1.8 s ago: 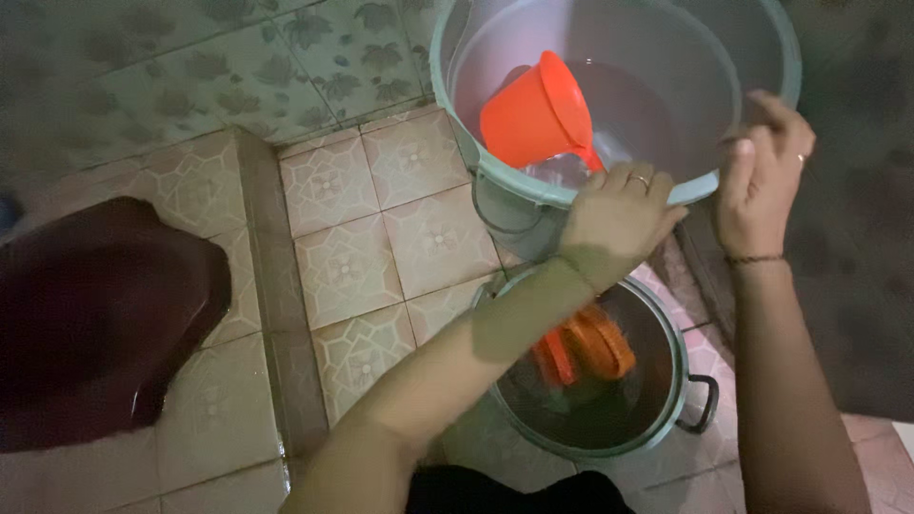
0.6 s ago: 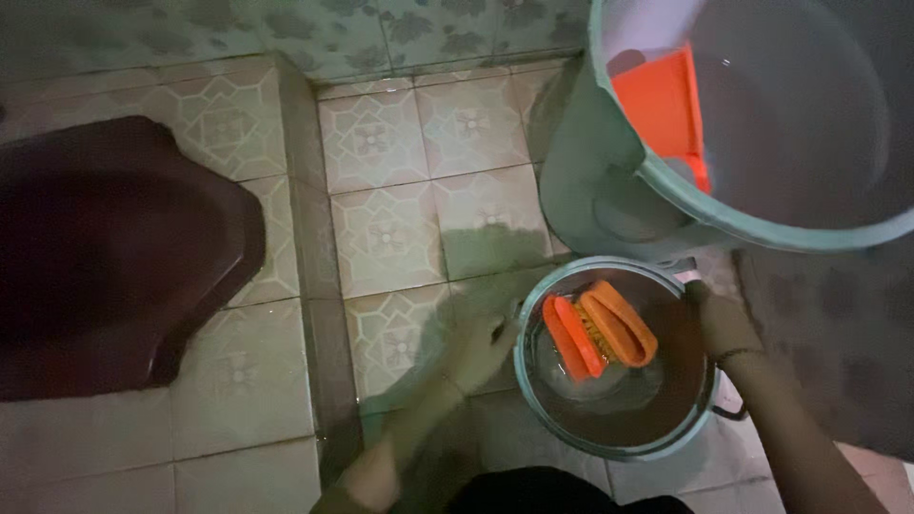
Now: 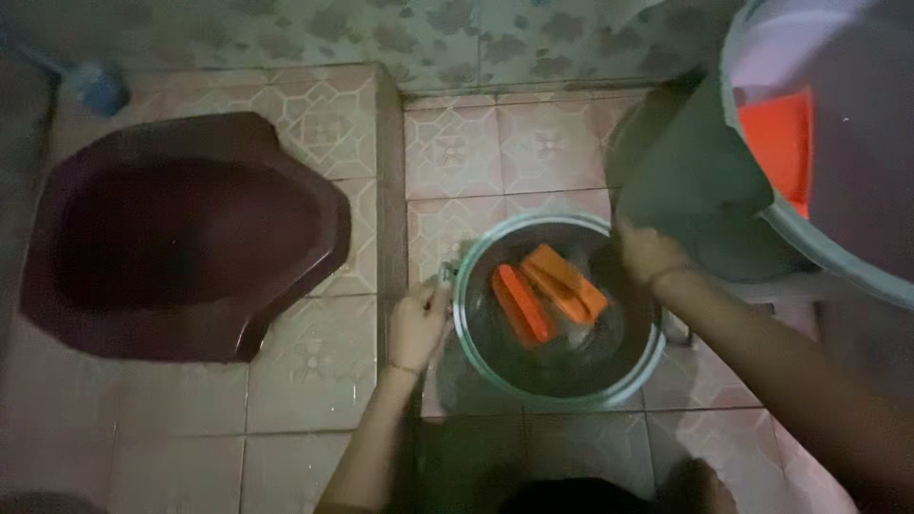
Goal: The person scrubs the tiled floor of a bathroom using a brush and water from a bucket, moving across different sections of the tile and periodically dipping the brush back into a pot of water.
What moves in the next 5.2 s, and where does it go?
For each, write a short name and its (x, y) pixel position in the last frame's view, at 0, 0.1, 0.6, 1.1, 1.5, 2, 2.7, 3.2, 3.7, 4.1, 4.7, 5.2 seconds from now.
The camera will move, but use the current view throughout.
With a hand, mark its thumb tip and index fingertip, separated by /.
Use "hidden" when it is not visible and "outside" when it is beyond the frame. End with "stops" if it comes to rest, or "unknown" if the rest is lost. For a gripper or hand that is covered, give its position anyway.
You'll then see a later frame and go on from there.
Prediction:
metal pot with two handles: (557, 310) (544, 280) (548, 214) (552, 205) (553, 211) (537, 430) stops
light orange scrub brush: (564, 284) (541, 264) (536, 209) (539, 204) (540, 211) (527, 223) (533, 262) (430, 335) outside outside outside outside
left hand: (444, 287)/(440, 293) (431, 274)/(434, 281) (451, 244)/(459, 260) (457, 240)/(461, 253) (460, 245)/(462, 258) (466, 288)/(451, 280) (448, 457)/(429, 447) outside outside outside outside outside
right hand: (631, 242)/(623, 231) (607, 202)/(591, 189) (581, 141)/(558, 121) (572, 145)/(560, 114) (579, 148)/(568, 122) (546, 188)/(547, 147) (532, 253)/(538, 260) (457, 354)/(455, 339) outside outside outside outside

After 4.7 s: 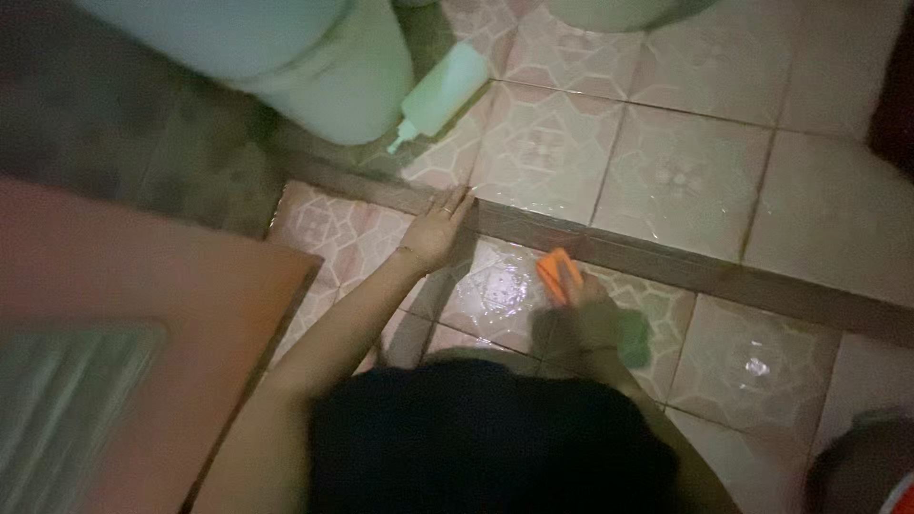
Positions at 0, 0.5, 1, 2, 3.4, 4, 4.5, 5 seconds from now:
light orange scrub brush: (561, 277) (431, 354) (591, 313) (442, 312) (454, 216) (416, 303) (451, 225) (447, 267)
left hand: (454, 237)/(468, 192) (428, 270)/(433, 231) (421, 258)/(435, 216) (428, 212)/(436, 162) (431, 206)/(440, 160) stops
right hand: (550, 303)/(556, 264) (443, 355)/(444, 326) (569, 329)/(608, 299) (447, 326)/(442, 299) (453, 239)/(447, 211) (422, 318)/(398, 292) (452, 248)/(442, 213) (440, 305)/(437, 255)

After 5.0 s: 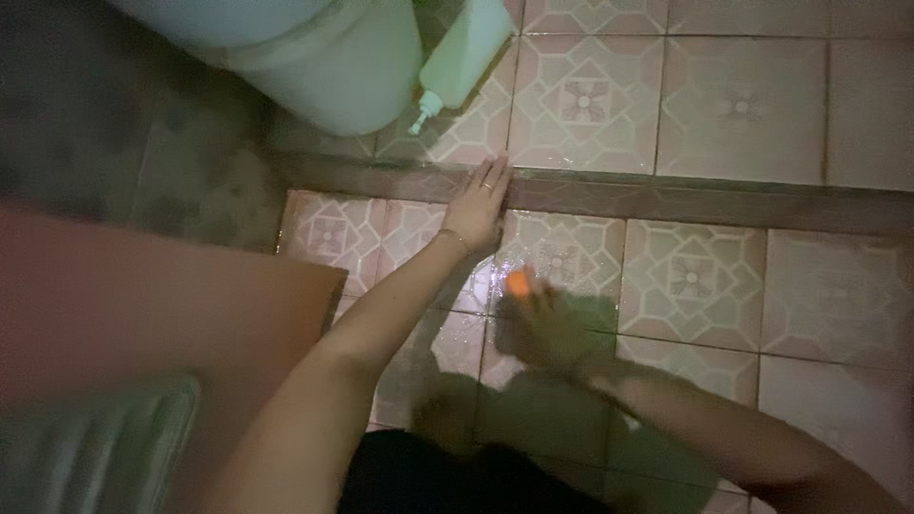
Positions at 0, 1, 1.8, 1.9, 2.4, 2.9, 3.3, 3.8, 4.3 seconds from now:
light orange scrub brush: (521, 287) (525, 319) (610, 237) (648, 238) (560, 261) (582, 260) (538, 236) (487, 286) (511, 289)
right hand: (519, 332)/(511, 275) (515, 350)/(519, 329) (586, 265)/(591, 254) (616, 269)/(620, 256) (528, 289)/(521, 277) (553, 289)/(581, 229) (538, 270)/(529, 223) (498, 308)/(466, 286) (525, 321)/(505, 288)

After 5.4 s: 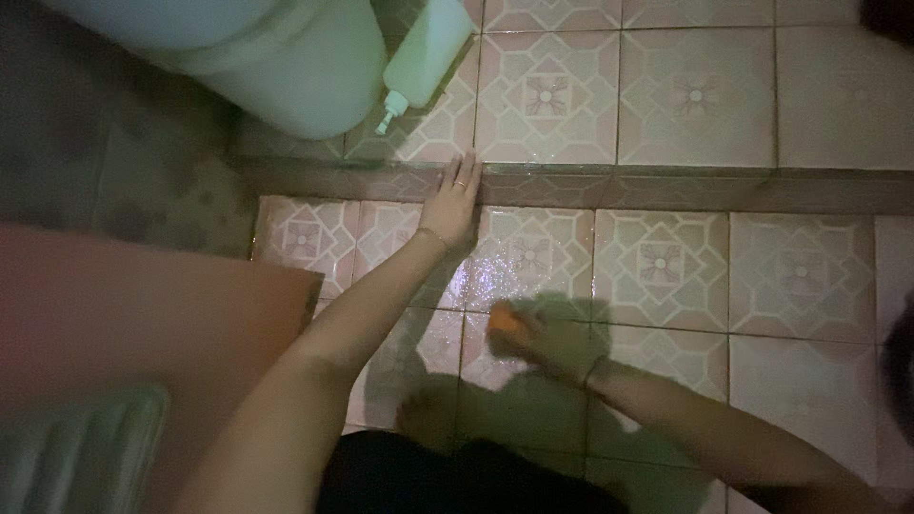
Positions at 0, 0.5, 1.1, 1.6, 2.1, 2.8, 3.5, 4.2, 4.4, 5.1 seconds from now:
light orange scrub brush: (507, 326) (534, 240) (511, 228) (621, 218) (507, 295) (610, 236) (595, 255) (525, 289) (540, 277) (534, 306)
left hand: (471, 217)/(473, 163) (475, 213)/(476, 159) (473, 211)/(477, 157) (474, 213)/(474, 157) (479, 215)/(480, 159) (476, 226)/(483, 166) (485, 216)/(487, 164) (508, 225)/(541, 178) (496, 221)/(537, 179) (506, 216)/(534, 174)
right hand: (519, 354)/(494, 308) (535, 266)/(520, 234) (523, 249)/(512, 218) (614, 249)/(628, 205) (522, 319)/(514, 297) (608, 257)/(627, 220) (592, 282)/(609, 249) (532, 309)/(534, 276) (538, 290)/(557, 275) (532, 320)/(552, 299)

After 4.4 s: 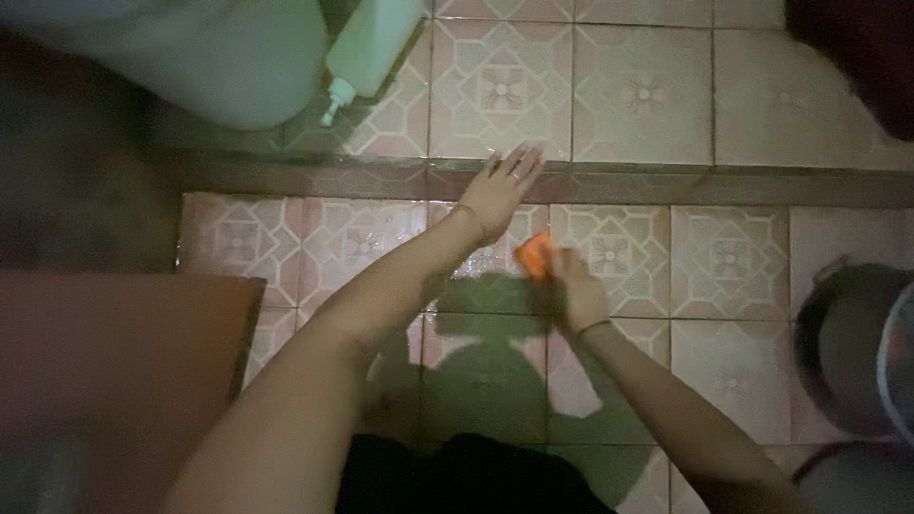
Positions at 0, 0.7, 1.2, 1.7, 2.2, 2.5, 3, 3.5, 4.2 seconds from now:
light orange scrub brush: (538, 258) (532, 289) (541, 279) (631, 258) (531, 288) (609, 257) (588, 262) (530, 281) (604, 298)
left hand: (495, 201)/(542, 156) (503, 195)/(537, 150) (486, 183)/(533, 147) (507, 188)/(534, 146) (517, 187)/(537, 141) (514, 184)/(537, 138) (507, 198)/(541, 143) (506, 208)/(533, 150) (518, 179)/(528, 141)
right hand: (537, 273)/(554, 256) (531, 304)/(552, 282) (527, 305)/(563, 280) (616, 266)/(647, 241) (528, 289)/(534, 280) (599, 291)/(624, 251) (582, 277)/(583, 252) (520, 287)/(524, 272) (591, 310)/(625, 290)

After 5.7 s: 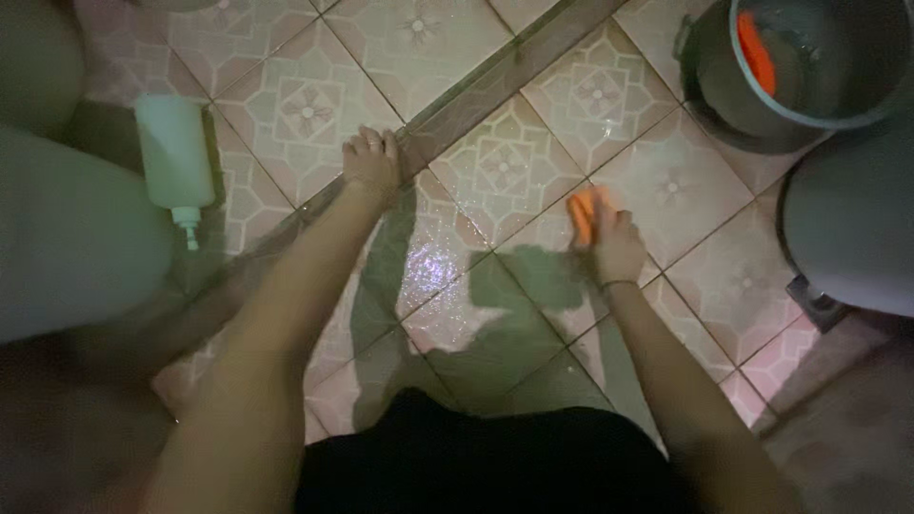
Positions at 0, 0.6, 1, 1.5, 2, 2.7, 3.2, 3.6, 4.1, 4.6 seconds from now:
light orange scrub brush: (590, 216) (551, 291) (588, 261) (525, 288) (584, 264) (543, 296) (637, 280) (576, 286) (547, 286) (600, 234)
left hand: (390, 185)/(382, 133) (548, 283)/(577, 251) (590, 258)/(603, 230) (526, 294)/(532, 264) (566, 275)/(581, 242) (527, 321)/(544, 283) (607, 303)/(637, 269) (560, 302)/(573, 279) (530, 306)/(553, 273) (575, 245)/(611, 222)
right hand: (586, 237)/(597, 192) (533, 301)/(557, 275) (580, 268)/(602, 240) (521, 307)/(527, 287) (592, 279)/(597, 241) (633, 287)/(649, 249) (898, 264)/outside (574, 309)/(593, 268) (548, 299)/(556, 259) (597, 253)/(619, 213)

